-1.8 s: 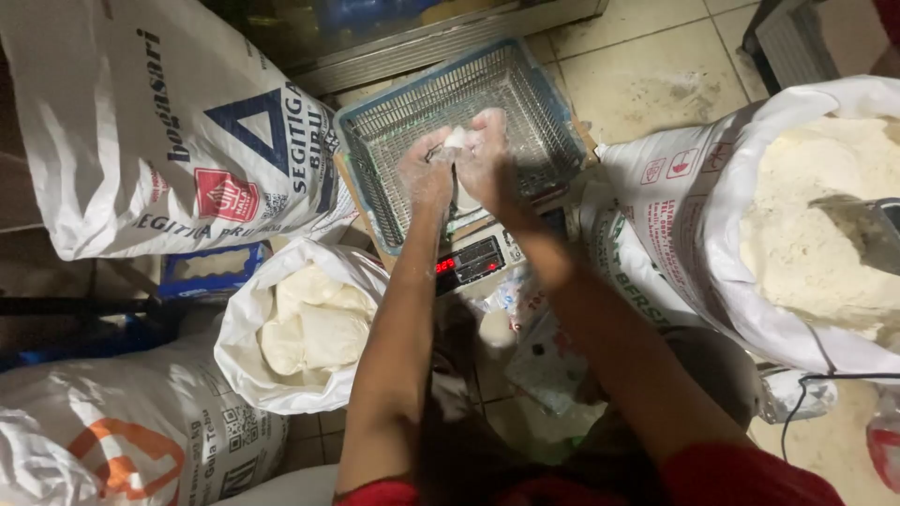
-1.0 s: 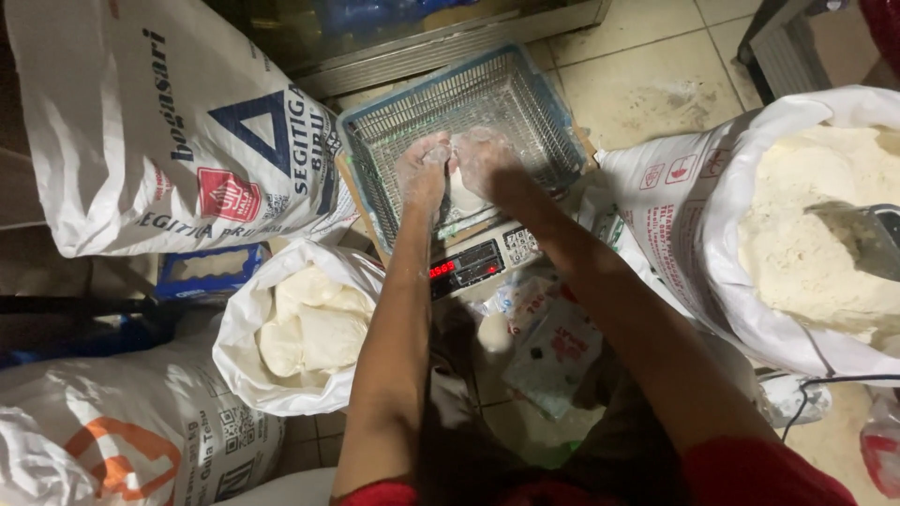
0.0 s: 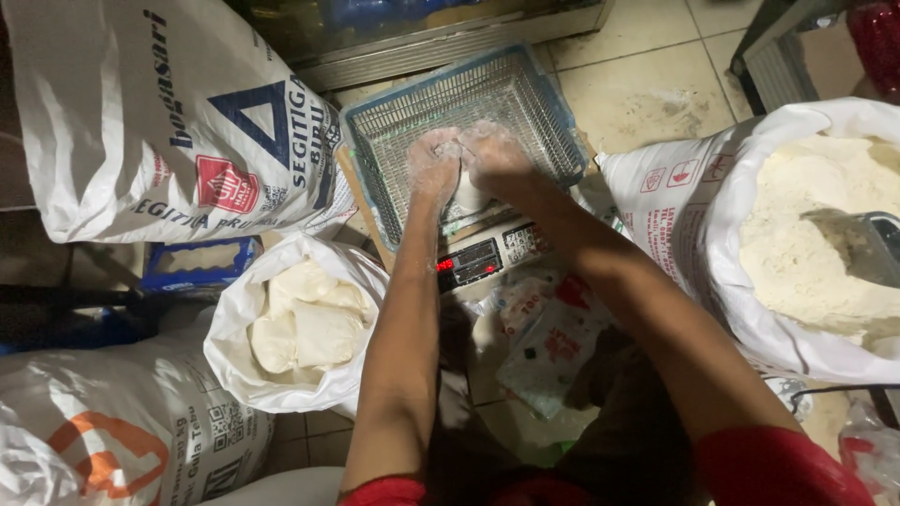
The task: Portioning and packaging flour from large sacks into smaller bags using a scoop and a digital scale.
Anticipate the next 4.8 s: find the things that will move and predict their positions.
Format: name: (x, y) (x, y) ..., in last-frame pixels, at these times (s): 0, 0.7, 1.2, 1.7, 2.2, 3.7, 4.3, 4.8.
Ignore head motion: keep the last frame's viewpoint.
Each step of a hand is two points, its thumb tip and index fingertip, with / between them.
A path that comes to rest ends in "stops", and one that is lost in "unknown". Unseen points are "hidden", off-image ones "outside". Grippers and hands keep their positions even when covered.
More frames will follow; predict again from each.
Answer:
small filled bag of flour: (467, 183) (488, 177) (487, 181) (479, 173) (487, 160) (340, 298) (320, 289) (320, 289)
left hand: (462, 147)/(467, 136) (473, 156)/(480, 147) (478, 156)/(470, 153) (475, 163)/(481, 175) (469, 146)/(470, 149) (335, 322)/(308, 302) (374, 309)/(371, 300) (432, 327)/(421, 317)
right hand: (458, 159)/(467, 155) (475, 148)/(469, 137) (466, 147)/(476, 159) (487, 185)/(489, 193) (500, 113)/(504, 125) (355, 298)/(331, 278) (362, 317)/(362, 309) (494, 314)/(481, 303)

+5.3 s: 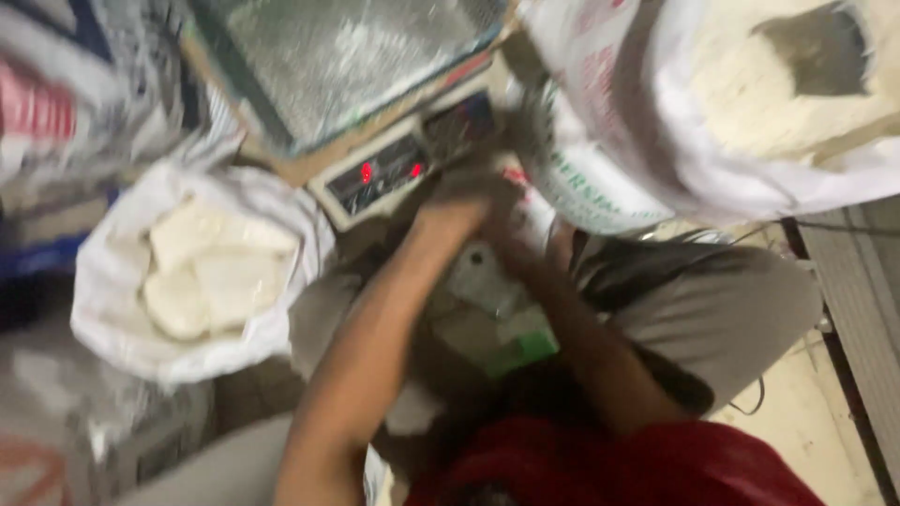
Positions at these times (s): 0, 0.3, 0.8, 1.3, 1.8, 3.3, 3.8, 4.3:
clear plastic bag: hidden hidden hidden hidden (535, 223) (897, 86) outside outside
left hand: (534, 204)/(516, 196) (543, 194)/(536, 186) (550, 186)/(553, 167) (525, 194)/(525, 176) (556, 233)/(547, 200) (806, 123)/(794, 94) (760, 118)/(746, 102) outside
right hand: (508, 239)/(503, 235) (509, 233)/(518, 210) (506, 266)/(503, 260) (499, 264)/(506, 268) (502, 250)/(508, 252) outside outside outside

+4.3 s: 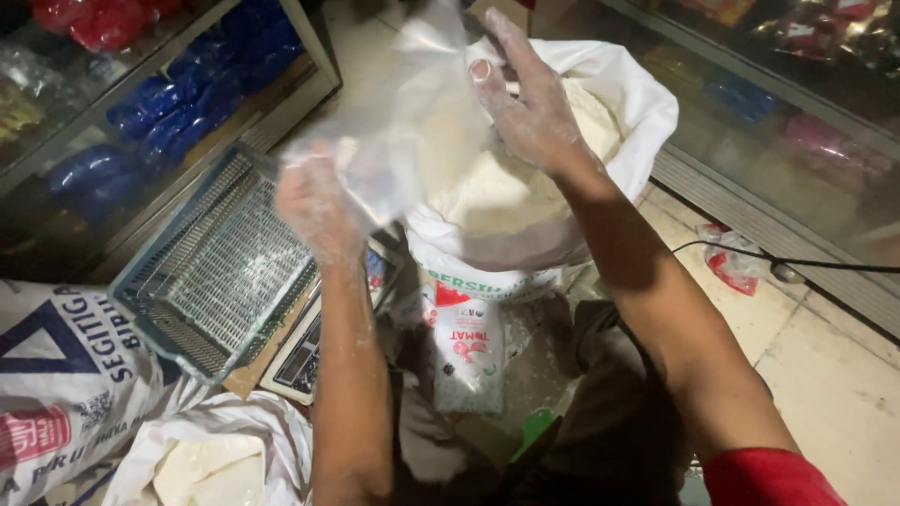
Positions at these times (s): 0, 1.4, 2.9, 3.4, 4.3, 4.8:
clear plastic bag: (394, 134) (457, 148) (431, 137) (460, 111) (364, 150) (357, 142)
metal scoop: hidden hidden hidden hidden (477, 130) (513, 124)
left hand: (324, 158)/(342, 174) (404, 151)/(411, 144) (492, 140)/(458, 117) (437, 128)/(412, 77) (316, 132)/(319, 118) (306, 126)/(307, 102)
right hand: (480, 68)/(489, 17) (509, 119)/(505, 101) (508, 123)/(520, 125) (517, 123)/(466, 69) (491, 121)/(481, 113) (513, 95)/(522, 111)

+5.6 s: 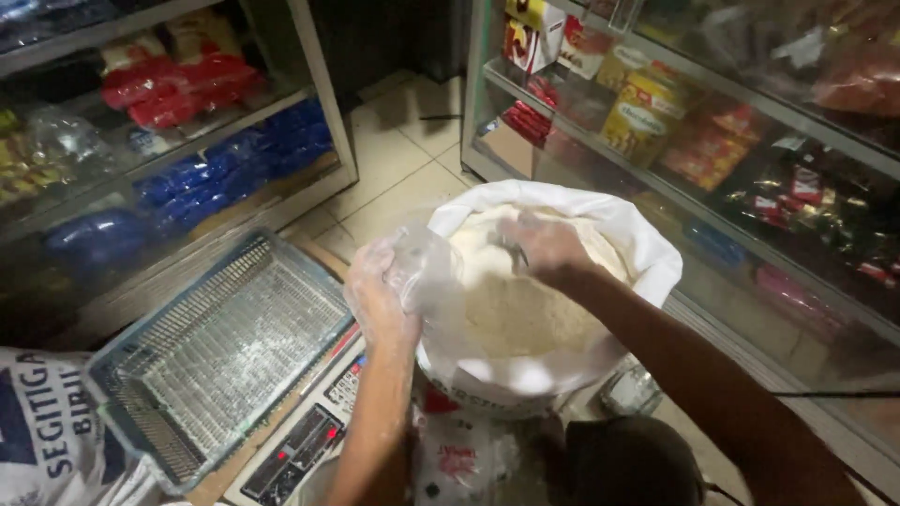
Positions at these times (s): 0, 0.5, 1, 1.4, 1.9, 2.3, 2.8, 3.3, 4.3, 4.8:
clear plastic bag: (422, 278) (399, 291) (364, 284) (393, 282) (397, 283) (419, 292) (448, 296) (449, 287) (456, 225) (514, 210)
metal scoop: (509, 242) (505, 208) (476, 219) (493, 263) (515, 254) (492, 235) (579, 246) (540, 231) (573, 229) (544, 263)
left hand: (396, 249)/(396, 249) (360, 265)/(362, 246) (327, 256)/(326, 241) (362, 252)/(366, 234) (369, 253)/(373, 233) (394, 263)/(396, 247) (428, 273)/(431, 258) (431, 275)/(438, 267) (431, 181)/(430, 175) (491, 168)/(494, 167)
right hand: (508, 247)/(506, 236) (507, 221)/(502, 209) (478, 233)/(477, 221) (508, 269)/(498, 251) (520, 268)/(515, 258) (501, 240)/(491, 236) (586, 249)/(579, 246) (550, 235)/(536, 218) (582, 236)/(594, 214) (562, 281)/(553, 271)

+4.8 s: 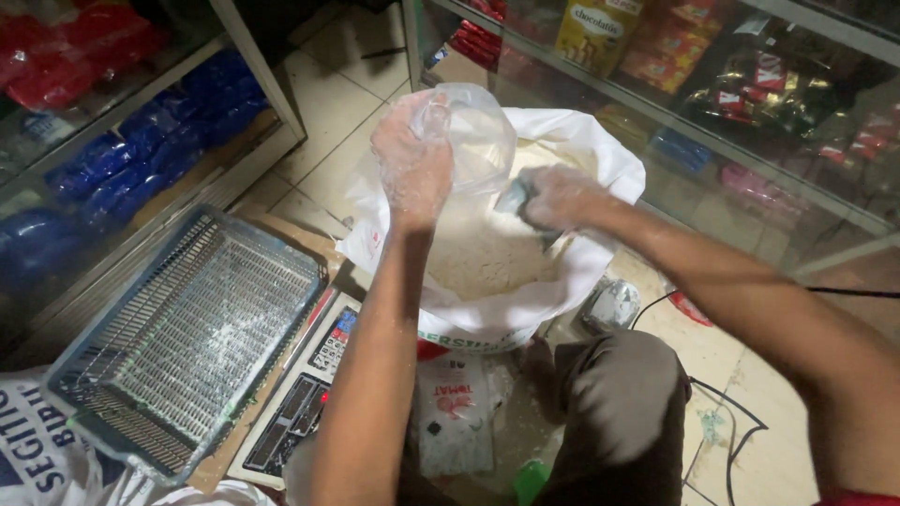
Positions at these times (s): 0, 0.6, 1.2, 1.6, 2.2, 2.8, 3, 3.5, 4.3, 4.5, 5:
clear plastic bag: (471, 145) (458, 182) (506, 174) (475, 180) (450, 149) (455, 148) (460, 151) (478, 152) (478, 164) (468, 157) (479, 146)
metal scoop: (513, 198) (547, 180) (533, 139) (478, 112) (538, 167) (507, 204) (507, 205) (565, 164) (477, 115) (493, 68) (533, 193)
left hand: (438, 99)/(442, 98) (435, 140)/(433, 147) (484, 136)/(489, 154) (448, 155)/(463, 143) (399, 128)/(396, 99) (408, 139)/(410, 98) (412, 143)/(415, 99) (445, 106)/(453, 136) (446, 143)/(461, 135) (430, 134)/(442, 140) (428, 94)/(445, 119)
right hand: (534, 214)/(523, 205) (582, 173)/(572, 169) (571, 149)/(543, 126) (508, 94)/(495, 74) (557, 174)/(559, 147) (531, 225)/(520, 219) (531, 224)/(523, 214) (608, 160)/(603, 143) (495, 102)/(501, 70) (545, 88)/(540, 27) (556, 189)/(550, 177)

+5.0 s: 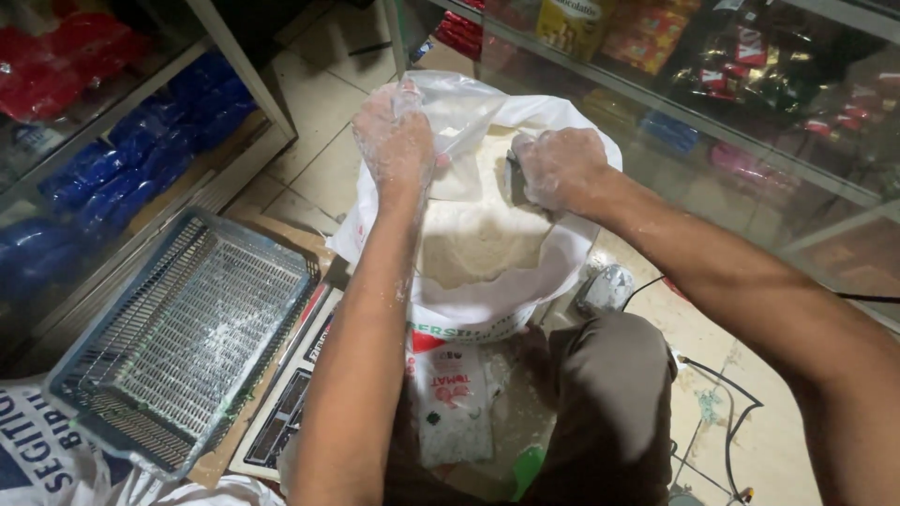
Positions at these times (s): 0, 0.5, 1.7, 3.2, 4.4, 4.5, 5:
clear plastic bag: (456, 134) (436, 134) (451, 134) (434, 126) (438, 122) (439, 125) (449, 130)
metal scoop: (515, 179) (483, 199) (527, 167) (507, 166) (460, 191) (464, 191) (526, 159)
left hand: (401, 84)/(421, 107) (378, 87)/(402, 110) (422, 109)/(425, 107) (364, 87)/(379, 90) (395, 99)/(410, 105) (398, 104)/(403, 97) (419, 103)/(418, 100)
right hand: (537, 174)/(532, 162) (503, 203)/(492, 195) (562, 157)/(556, 152) (504, 159)/(519, 146) (485, 214)/(463, 215) (487, 212)/(469, 208) (561, 153)/(550, 150)

